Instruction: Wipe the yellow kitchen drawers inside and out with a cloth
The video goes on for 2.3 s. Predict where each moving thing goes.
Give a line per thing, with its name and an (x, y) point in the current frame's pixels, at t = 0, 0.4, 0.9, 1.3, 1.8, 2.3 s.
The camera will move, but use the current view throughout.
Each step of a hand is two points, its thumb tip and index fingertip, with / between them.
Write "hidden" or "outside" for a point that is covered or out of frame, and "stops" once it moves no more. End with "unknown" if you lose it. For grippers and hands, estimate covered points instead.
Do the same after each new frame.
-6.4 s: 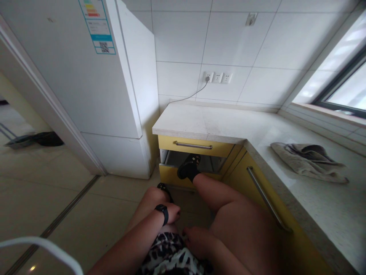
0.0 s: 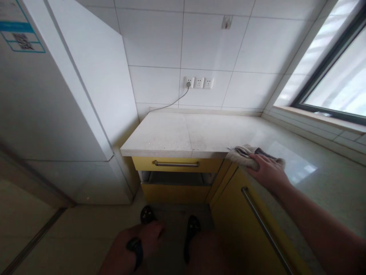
shallow yellow drawer with metal bar handle: (177, 164) (177, 165) (177, 165) (177, 172) (177, 183) (177, 194)
left hand: (163, 234)/(165, 232) (170, 174)/(173, 164) (173, 175)/(176, 164) (173, 187)/(176, 174) (171, 209)/(175, 193) (167, 234)/(174, 214)

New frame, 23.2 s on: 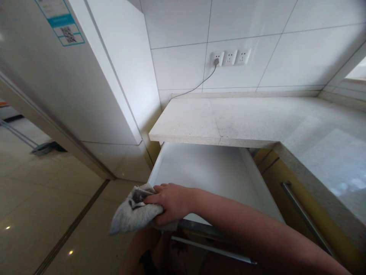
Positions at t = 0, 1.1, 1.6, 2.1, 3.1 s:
grey-beige cleaning cloth: (139, 211) (165, 213) (167, 202) (194, 159) (192, 160)
right hand: (154, 229)/(143, 209) (177, 228)/(160, 209) (175, 212)/(167, 202) (192, 168)/(196, 159) (190, 170)/(193, 159)

